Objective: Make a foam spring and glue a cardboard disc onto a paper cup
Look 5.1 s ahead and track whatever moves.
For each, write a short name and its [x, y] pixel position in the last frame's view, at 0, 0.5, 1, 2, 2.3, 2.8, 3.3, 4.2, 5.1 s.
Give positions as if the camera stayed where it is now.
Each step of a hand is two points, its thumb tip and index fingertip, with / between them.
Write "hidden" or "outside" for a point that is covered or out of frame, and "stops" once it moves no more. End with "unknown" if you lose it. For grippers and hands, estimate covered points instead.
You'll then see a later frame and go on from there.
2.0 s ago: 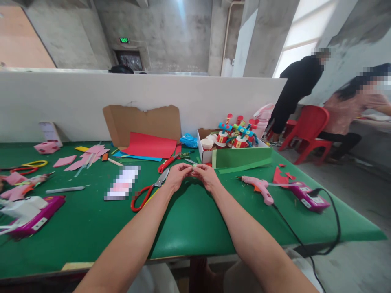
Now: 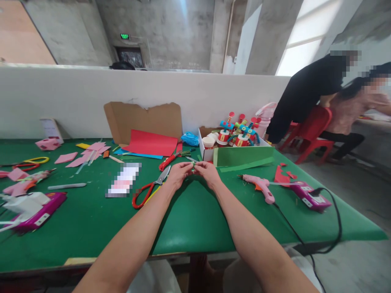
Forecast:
right hand: [191, 166]/[194, 165] [192, 165]/[195, 165] [195, 160]/[195, 166] [260, 183]/[265, 187] [258, 186]/[265, 191] [208, 166]/[209, 169] [196, 163]/[198, 165] [196, 170]/[199, 166] [218, 172]/[219, 172]

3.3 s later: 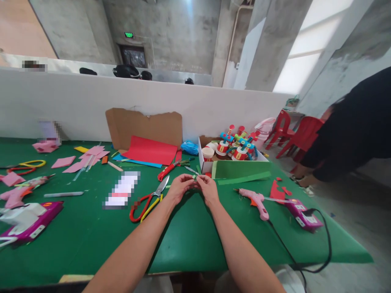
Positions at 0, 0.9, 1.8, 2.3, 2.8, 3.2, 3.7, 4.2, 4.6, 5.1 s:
green folded spring: [195, 179] [196, 181] [193, 182] [198, 188] [198, 186] [193, 183] stops
pink hot glue gun: [255, 199] [255, 199] [255, 199] [255, 199] [255, 199] [255, 199] [253, 196] [219, 187] [212, 184] [211, 185]
left hand: [196, 180]/[192, 177] [198, 184]/[194, 180] [196, 181]/[191, 180] [201, 187]/[197, 185] [202, 186]/[196, 184] [197, 183]/[192, 182] stops
right hand: [195, 177]/[197, 178] [194, 183]/[197, 179] [216, 188]/[217, 188] [197, 187]/[201, 187] [197, 185]/[200, 185] [256, 194]/[257, 193] [254, 202]/[256, 204] [219, 190]/[219, 190] [213, 189]/[212, 183] [212, 190]/[209, 180]

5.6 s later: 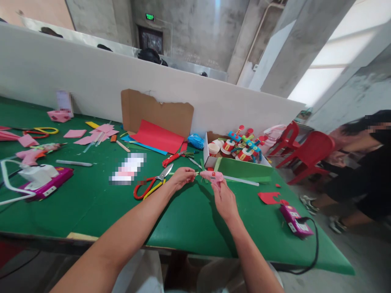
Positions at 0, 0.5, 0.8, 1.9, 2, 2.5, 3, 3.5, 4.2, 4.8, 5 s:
pink hot glue gun: [214, 178] [216, 179] [224, 181] [229, 192] stops
left hand: [199, 175]/[194, 173] [200, 175]/[194, 173] [198, 172]/[193, 171] [196, 174]/[192, 172] [197, 174]/[192, 172] [198, 173]/[195, 170] [198, 173]/[197, 170] [197, 173]/[200, 175] [193, 176]/[202, 175] [195, 162]/[194, 170] [202, 173]/[198, 170]
right hand: [214, 184]/[212, 174] [215, 184]/[214, 176] [222, 182]/[220, 185] [195, 175]/[196, 171] [195, 174]/[196, 171] [197, 172]/[197, 171] [197, 173]/[198, 171] [197, 173]/[198, 172] [201, 170]/[200, 172] stops

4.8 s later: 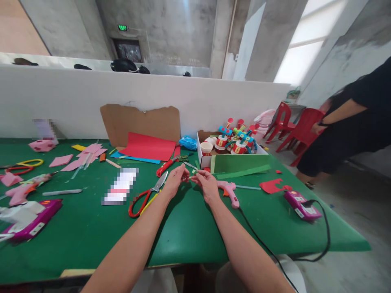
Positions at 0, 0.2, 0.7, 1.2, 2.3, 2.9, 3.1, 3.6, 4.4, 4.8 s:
red and yellow scissors: [149, 195] [149, 195] [149, 195] [149, 195] [160, 194] [179, 199] stops
left hand: [187, 165]/[188, 174] [196, 175]/[193, 173] [195, 175]/[192, 176] [194, 172]/[192, 175] [161, 202]/[159, 191] [172, 206]/[177, 195] [173, 207]/[178, 196] [174, 206]/[177, 195] [174, 208]/[178, 197] [174, 210]/[178, 200]

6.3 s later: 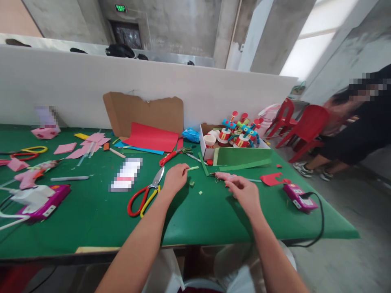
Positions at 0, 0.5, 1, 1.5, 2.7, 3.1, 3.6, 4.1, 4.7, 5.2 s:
green folded spring: [192, 184] [192, 184] [192, 184] [191, 174] [194, 167] stops
pink hot glue gun: [229, 177] [230, 180] [244, 179] stops
left hand: [185, 169]/[189, 169] [189, 172]/[190, 175] [187, 172]/[189, 175] [193, 175]/[191, 173] [194, 165]/[192, 166] [196, 166]/[192, 166] [194, 169]/[192, 166] [192, 167]/[192, 164] [195, 168]/[194, 161] [195, 167]/[192, 165]
right hand: [223, 181]/[223, 184] [231, 188]/[236, 187] [249, 189]/[251, 189] [203, 155]/[201, 167] [193, 169]/[193, 163] [193, 170]/[193, 165] [197, 164]/[193, 164] [197, 166]/[197, 161] [199, 165]/[197, 165] [194, 170]/[195, 164]

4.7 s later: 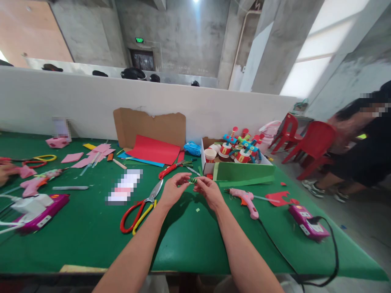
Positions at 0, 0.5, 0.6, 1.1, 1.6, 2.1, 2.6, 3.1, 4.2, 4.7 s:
green folded spring: [193, 181] [192, 181] [191, 181] [192, 180] [192, 180] [192, 180] [192, 181] [191, 180] [185, 180] [184, 169]
left hand: [192, 183]/[191, 176] [192, 182]/[190, 180] [191, 181]/[189, 178] [189, 180]/[189, 178] [188, 180]/[189, 178] [190, 180]/[189, 177] [191, 181]/[189, 179] [189, 180]/[188, 177] [186, 178]/[182, 176] [182, 164]/[179, 166]
right hand: [196, 180]/[195, 180] [191, 184]/[192, 178] [194, 181]/[193, 178] [197, 179]/[197, 176] [199, 176]/[196, 173] [193, 182]/[194, 178] [191, 184]/[191, 179] [197, 177]/[194, 176] [195, 179]/[195, 177] [183, 190]/[183, 192]

